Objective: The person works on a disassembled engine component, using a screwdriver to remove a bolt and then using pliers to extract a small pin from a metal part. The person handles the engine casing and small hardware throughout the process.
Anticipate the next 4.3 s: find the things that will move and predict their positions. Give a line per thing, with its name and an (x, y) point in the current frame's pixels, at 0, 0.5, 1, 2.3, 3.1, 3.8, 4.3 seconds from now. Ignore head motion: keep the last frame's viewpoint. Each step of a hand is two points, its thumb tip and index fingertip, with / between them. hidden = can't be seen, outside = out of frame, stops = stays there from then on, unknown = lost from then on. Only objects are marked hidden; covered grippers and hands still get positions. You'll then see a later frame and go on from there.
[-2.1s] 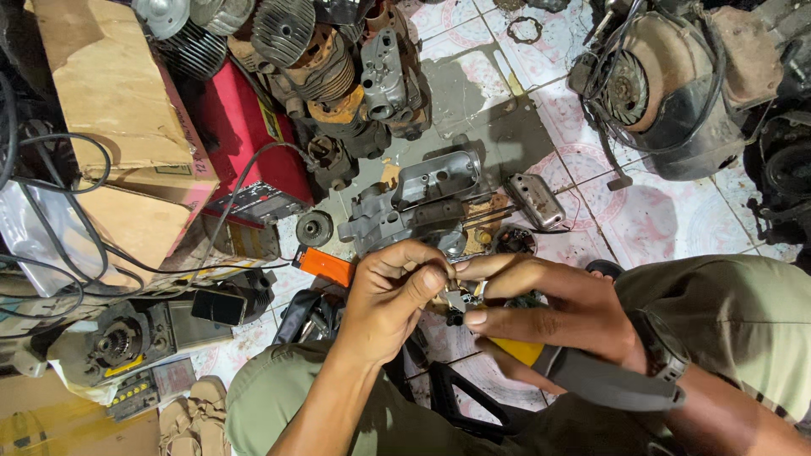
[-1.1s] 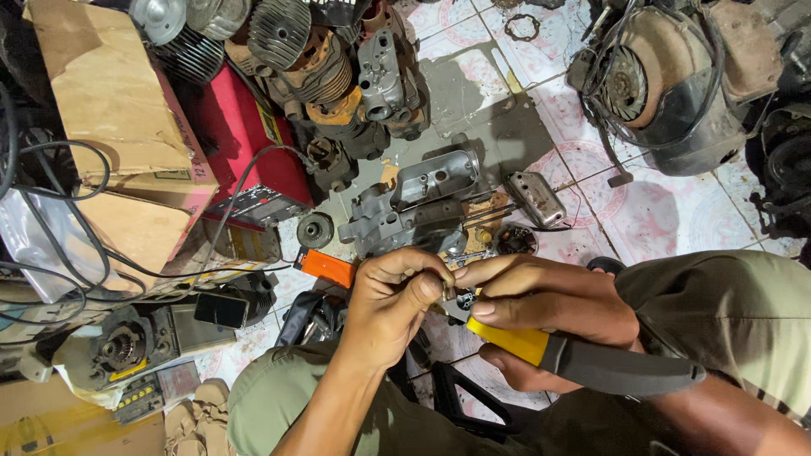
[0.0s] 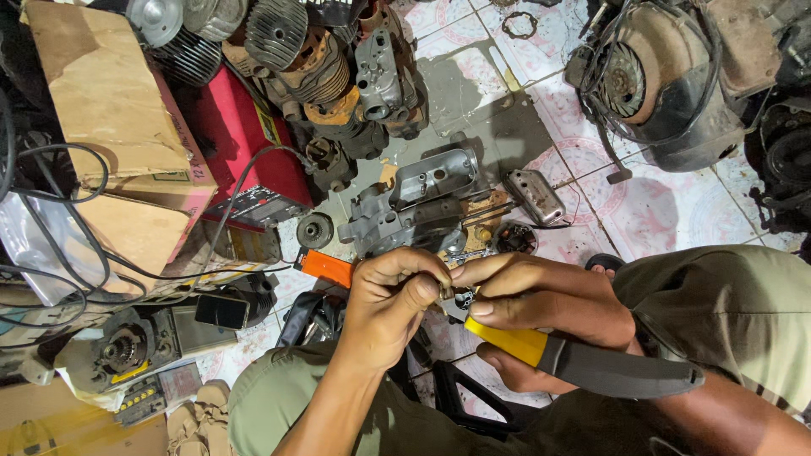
small brass bolt: (446, 291) (445, 292) (446, 290) (447, 291) (442, 285) (442, 278) (452, 266)
left hand: (433, 282)/(444, 281) (432, 284)/(445, 280) (431, 283)/(444, 279) (432, 282)/(446, 279) (426, 280)/(444, 268) (427, 278)/(440, 263) (458, 297)/(450, 249)
right hand: (479, 345)/(481, 316) (475, 347)/(480, 314) (472, 341)/(479, 312) (476, 357)/(476, 317) (472, 351)/(476, 317) (473, 340)/(477, 305) (488, 328)/(484, 287)

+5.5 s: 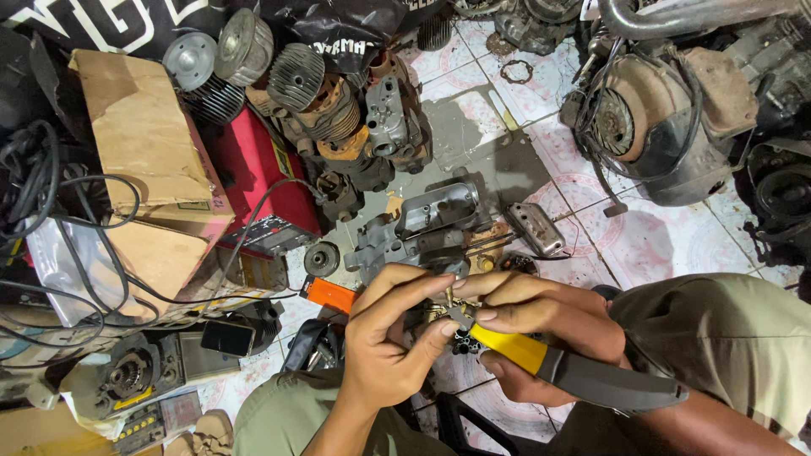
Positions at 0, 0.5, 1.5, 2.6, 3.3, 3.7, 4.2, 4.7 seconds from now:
left hand: (454, 321)/(449, 277) (452, 320)/(446, 278) (446, 324)/(456, 284) (443, 325)/(454, 283) (442, 324)/(454, 284) (441, 322)/(451, 284) (445, 323)/(452, 285) (438, 326)/(450, 283)
right hand: (485, 358)/(482, 320) (479, 346)/(478, 314) (480, 369)/(483, 320) (505, 370)/(480, 300) (495, 381)/(477, 314) stops

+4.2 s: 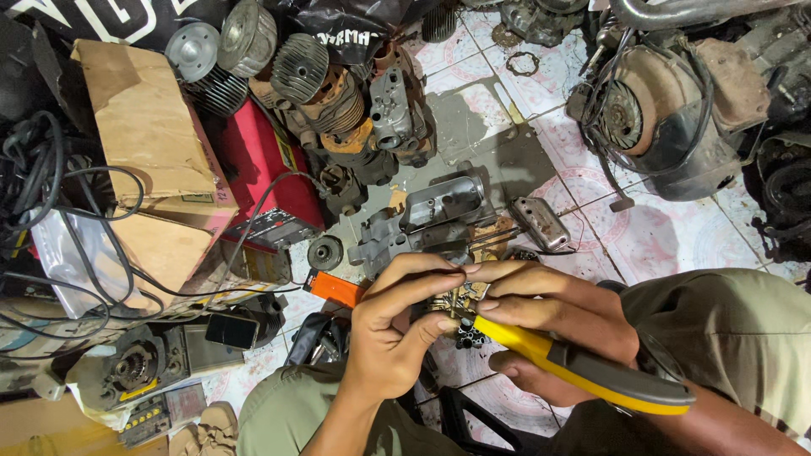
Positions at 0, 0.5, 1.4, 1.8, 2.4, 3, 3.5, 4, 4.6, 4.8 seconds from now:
right hand: (505, 370)/(483, 309) (508, 375)/(487, 310) (506, 369)/(488, 302) (525, 362)/(501, 291) (527, 345)/(505, 283) (534, 340)/(506, 285) (525, 352)/(492, 297) (515, 361)/(489, 305) stops

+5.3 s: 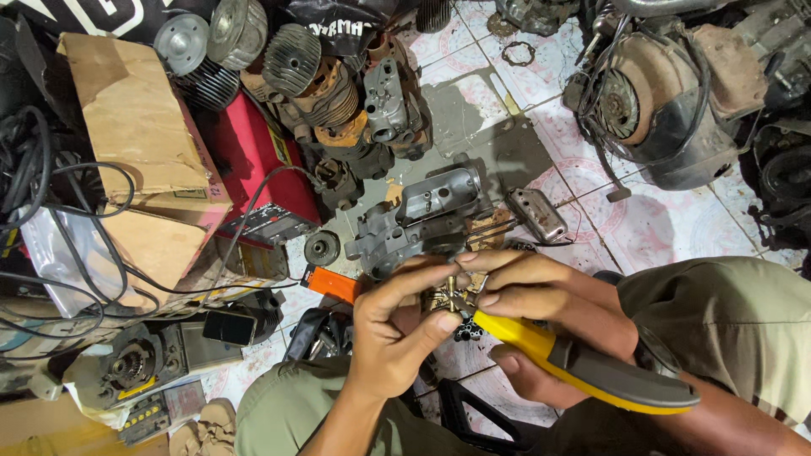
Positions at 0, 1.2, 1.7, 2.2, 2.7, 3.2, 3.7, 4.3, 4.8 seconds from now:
right hand: (504, 354)/(485, 301) (485, 355)/(482, 309) (482, 354)/(479, 309) (484, 350)/(479, 307) stops

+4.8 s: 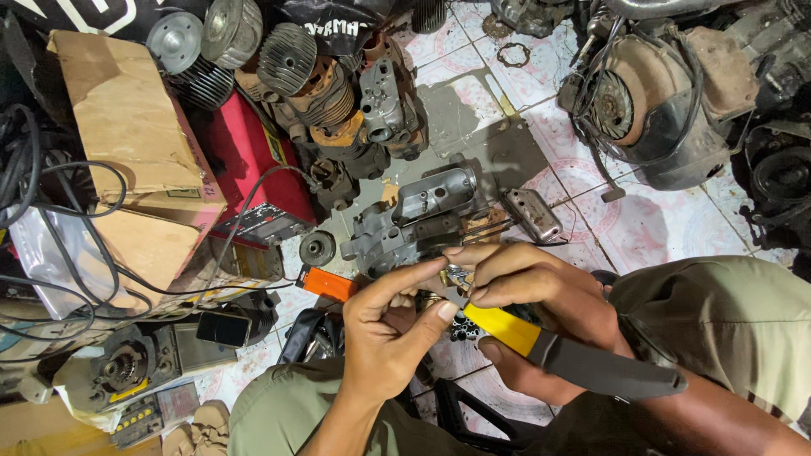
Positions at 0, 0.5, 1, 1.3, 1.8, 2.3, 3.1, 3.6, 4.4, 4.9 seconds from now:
right hand: (486, 349)/(477, 303) (483, 346)/(475, 305) (481, 348)/(475, 303) (484, 344)/(476, 302) (478, 341)/(475, 299) (482, 343)/(478, 303) (481, 341)/(476, 302) (484, 346)/(476, 306) (501, 331)/(485, 293) (509, 316)/(492, 283)

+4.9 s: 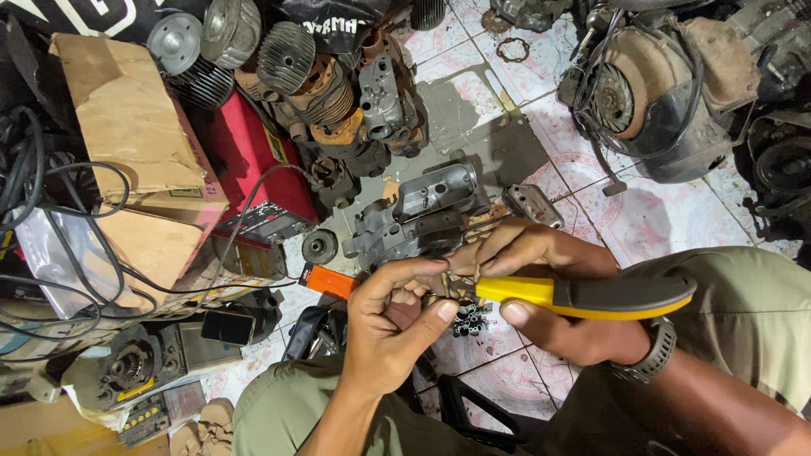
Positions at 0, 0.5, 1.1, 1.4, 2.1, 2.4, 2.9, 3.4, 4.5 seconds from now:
right hand: (506, 307)/(489, 275) (505, 306)/(481, 274) (495, 305)/(484, 276) stops

